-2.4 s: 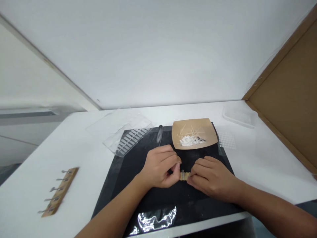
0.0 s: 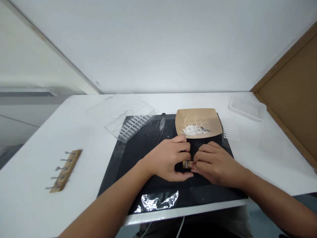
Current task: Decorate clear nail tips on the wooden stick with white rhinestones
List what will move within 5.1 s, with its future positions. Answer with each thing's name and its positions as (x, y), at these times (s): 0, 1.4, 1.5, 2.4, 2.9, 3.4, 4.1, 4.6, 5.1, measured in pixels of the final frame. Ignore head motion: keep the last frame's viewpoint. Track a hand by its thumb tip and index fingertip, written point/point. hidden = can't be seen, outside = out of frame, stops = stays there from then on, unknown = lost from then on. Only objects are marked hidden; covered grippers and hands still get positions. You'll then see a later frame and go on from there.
left hand: (193, 173)/(186, 164) (191, 169)/(186, 164) (191, 168)/(187, 165) (191, 170)/(189, 166) (191, 169)/(190, 166) (191, 168)/(190, 165) (191, 167)/(190, 166) (191, 169)/(189, 165) (191, 171)/(188, 163)
right hand: (192, 168)/(197, 169) (203, 169)/(201, 173) (202, 169)/(201, 172) (197, 165)/(197, 166) (196, 162)/(196, 163) (195, 166)/(195, 161) (193, 169)/(196, 163) stops

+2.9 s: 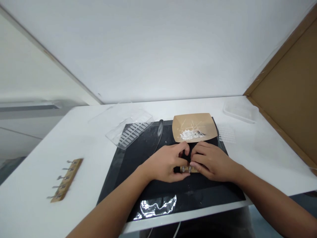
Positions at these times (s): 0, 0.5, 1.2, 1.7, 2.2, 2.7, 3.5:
left hand: (188, 173)/(187, 170) (188, 172)/(187, 169) (188, 171)/(187, 170) (188, 173)/(186, 169) (189, 174)/(186, 167) (188, 174)/(185, 167) (191, 180)/(185, 166)
right hand: (192, 165)/(193, 166) (191, 169)/(191, 165) (190, 173)/(192, 167) (190, 173)/(192, 166) (192, 173)/(192, 165) (194, 170)/(195, 169) (207, 173)/(207, 162)

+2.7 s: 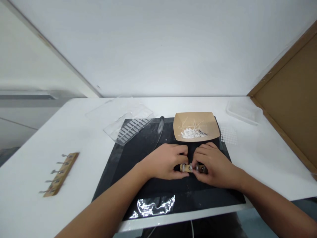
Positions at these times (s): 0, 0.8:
left hand: (188, 174)/(185, 166) (191, 181)/(186, 166)
right hand: (195, 170)/(195, 169) (207, 174)/(208, 163)

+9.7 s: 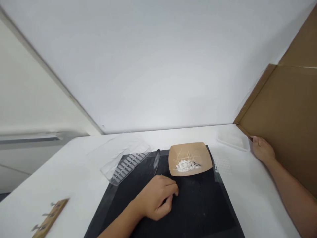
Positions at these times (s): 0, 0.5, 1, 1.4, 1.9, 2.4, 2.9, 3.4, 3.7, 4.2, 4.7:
translucent plastic container: (234, 140) (233, 139) (238, 137) (242, 136) (231, 138) (229, 137) (226, 135) (238, 132) (236, 131) (232, 131) (232, 131)
left hand: (172, 198)/(177, 200) (170, 198)/(177, 199) (170, 197)/(178, 198) (169, 197)/(177, 198) (171, 195)/(178, 198) (175, 194)/(178, 200) (178, 195)/(176, 200) (178, 194)/(175, 198) (177, 187)/(173, 193) (178, 195)/(172, 199) (178, 194)/(173, 198)

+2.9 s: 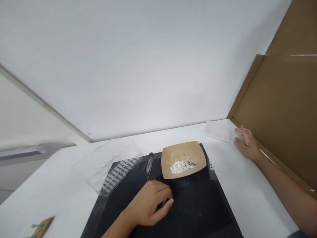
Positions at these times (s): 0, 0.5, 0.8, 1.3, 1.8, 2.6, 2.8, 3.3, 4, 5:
translucent plastic container: (220, 132) (231, 127) (229, 127) (225, 127) stops
small clear sheet of white dots: hidden hidden hidden hidden (222, 148) (222, 148) (222, 148) (223, 149) (225, 145) (148, 173)
left hand: (171, 200)/(169, 205) (171, 198)/(169, 203) (170, 191)/(166, 198) (171, 200)/(166, 205) (171, 199)/(167, 203) (165, 196)/(168, 198) (166, 196)/(168, 198) (167, 199)/(168, 201) (168, 199)/(168, 204) (162, 177)/(162, 179)
right hand: (237, 137)/(236, 129) (232, 144)/(231, 135) (236, 139)/(238, 129) (213, 150)/(214, 139) (215, 149)/(215, 142) (216, 152)/(218, 142) (216, 153)/(219, 142) (223, 148)/(221, 146) (224, 141)/(224, 141) (171, 186)/(171, 171)

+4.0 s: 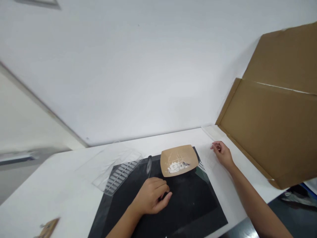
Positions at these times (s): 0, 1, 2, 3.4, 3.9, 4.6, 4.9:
small clear sheet of white dots: (212, 148) (152, 171) (147, 173) (155, 176) (159, 177) (164, 174) (164, 175)
left hand: (168, 191)/(168, 195) (163, 175)/(162, 177) (160, 174)/(158, 176) (168, 181)/(166, 179) (169, 182)/(166, 184) (165, 177)/(167, 183) (165, 176)/(167, 175)
right hand: (211, 145)/(212, 145) (170, 181)/(170, 169) (175, 175)/(174, 167) (171, 178)/(168, 173) (168, 181)/(165, 179) (170, 176)/(168, 175) (171, 174)/(169, 175)

